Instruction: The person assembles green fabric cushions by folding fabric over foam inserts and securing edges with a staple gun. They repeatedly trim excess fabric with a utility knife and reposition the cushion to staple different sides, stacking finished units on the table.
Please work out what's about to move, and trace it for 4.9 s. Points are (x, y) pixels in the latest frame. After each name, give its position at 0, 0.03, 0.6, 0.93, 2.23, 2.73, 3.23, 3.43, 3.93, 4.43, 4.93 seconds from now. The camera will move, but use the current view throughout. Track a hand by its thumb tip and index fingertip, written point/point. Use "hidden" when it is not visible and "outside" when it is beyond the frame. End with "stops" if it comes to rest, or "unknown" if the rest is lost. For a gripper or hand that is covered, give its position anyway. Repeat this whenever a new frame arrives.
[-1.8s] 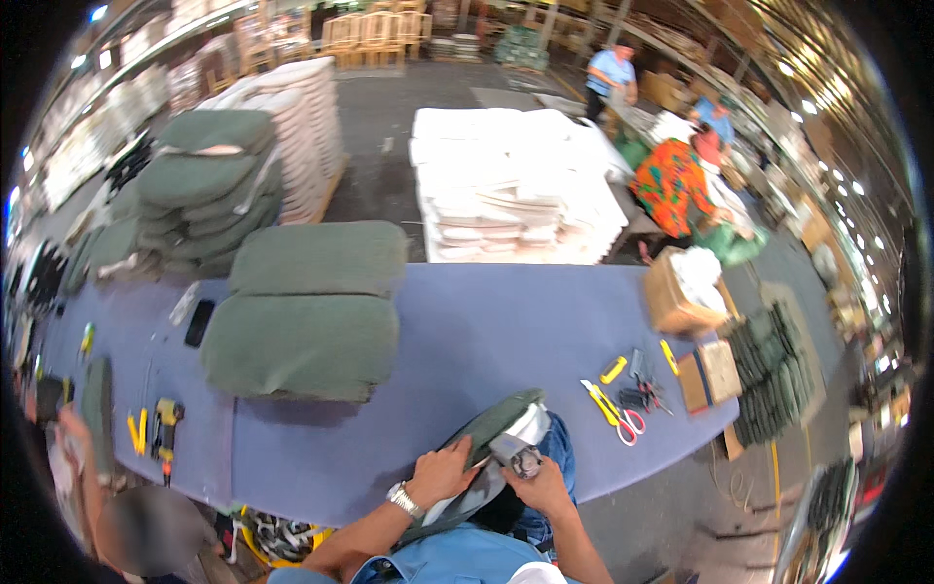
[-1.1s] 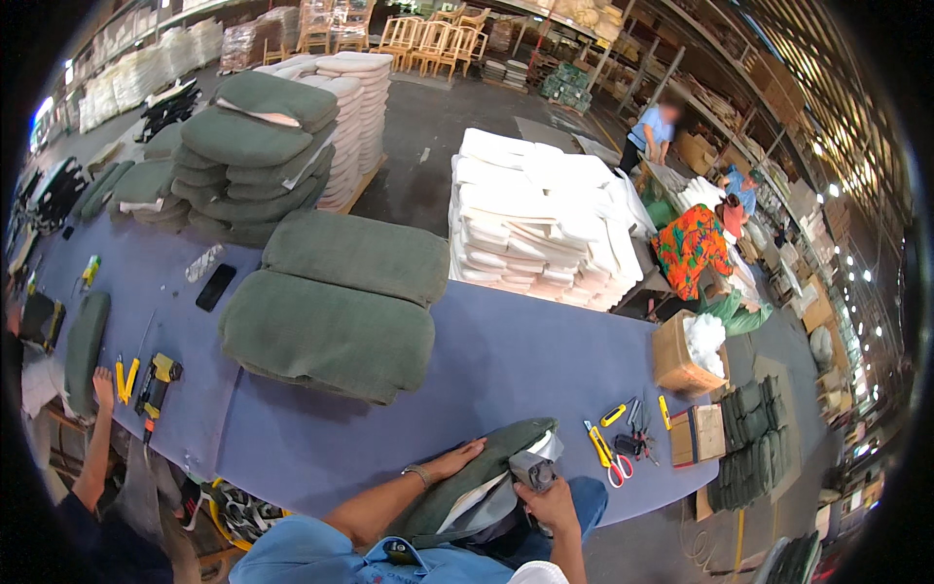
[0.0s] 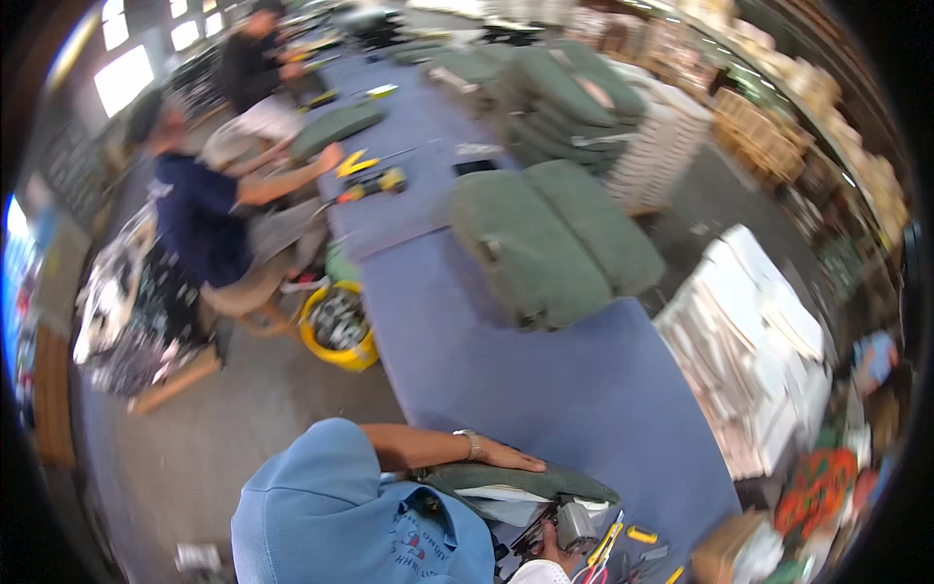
green fabric cushion: (518, 489) (513, 486) (499, 489) (507, 487) (534, 482) (534, 484) (532, 482) (532, 482) (529, 483) stops
silver pneumatic staple gun: (574, 524) (574, 519) (558, 523) (550, 519) (545, 529) (541, 538) (538, 540) (542, 537) (535, 544) (531, 542) (537, 538)
left hand: (538, 458)/(538, 460) (543, 462)/(543, 461) (541, 461)/(540, 447) (545, 471)/(547, 455) (515, 498)/(532, 455) (509, 501)/(531, 459) (505, 500)/(534, 460) (511, 499)/(533, 464) (507, 503)/(533, 465) (504, 504)/(528, 460) (511, 499)/(528, 463)
right hand: (549, 520)/(562, 516) (554, 525)/(571, 516) (534, 530)/(539, 528) (532, 526)/(542, 528) (529, 527)/(541, 519) (525, 537)/(537, 524) (521, 543)/(533, 530) stops

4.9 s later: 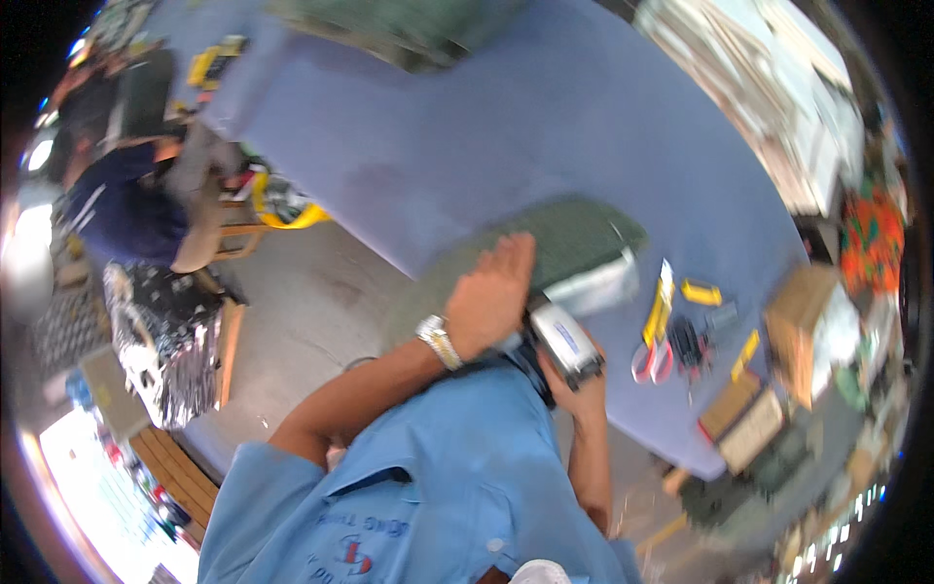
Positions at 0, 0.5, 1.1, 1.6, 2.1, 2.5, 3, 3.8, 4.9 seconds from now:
green fabric cushion: (522, 267) (539, 256) (542, 275) (558, 281) (561, 272) (559, 266) (559, 266) (561, 266) (555, 272)
silver pneumatic staple gun: (563, 342) (580, 297) (603, 322) (592, 332) (587, 343) (586, 343) (577, 348) (569, 350) (559, 358)
left hand: (516, 295)/(518, 240) (520, 276)/(530, 228) (551, 238)/(550, 215) (550, 300)/(555, 240) (538, 306)/(533, 240) (536, 306)/(543, 242) (534, 308)/(542, 244) (528, 308)/(547, 244) (514, 315)/(526, 249)
right hand: (537, 357)/(551, 331) (550, 316)/(577, 282) (582, 331)/(604, 305) (570, 336)/(599, 299) (562, 349)/(588, 310) (564, 350)/(589, 306) (554, 357)/(579, 309) (551, 354)/(571, 316) (543, 361)/(566, 320)

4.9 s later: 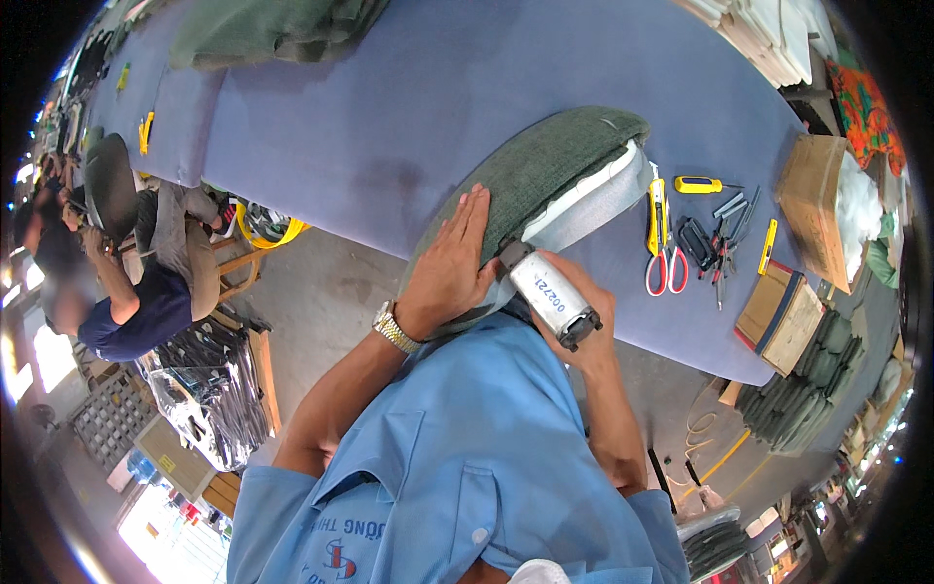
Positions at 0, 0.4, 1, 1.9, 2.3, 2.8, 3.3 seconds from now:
green fabric cushion: (521, 204) (524, 202) (523, 205) (525, 204) (528, 202) (529, 190) (533, 157)
silver pneumatic staple gun: (550, 295) (546, 292) (539, 302) (530, 306) (564, 302) (552, 253) (550, 298)
left hand: (492, 262)/(480, 190) (492, 263)/(481, 188) (484, 264)/(481, 190) (493, 264)/(473, 185) (496, 243)/(469, 178) (507, 213)/(488, 146) (532, 147)/(531, 96)
right hand: (533, 302)/(542, 251) (527, 307)/(537, 250) (519, 317)/(530, 259) (509, 324)/(519, 265) (556, 317)/(573, 265) (564, 265)/(571, 226) (534, 250)/(526, 221)

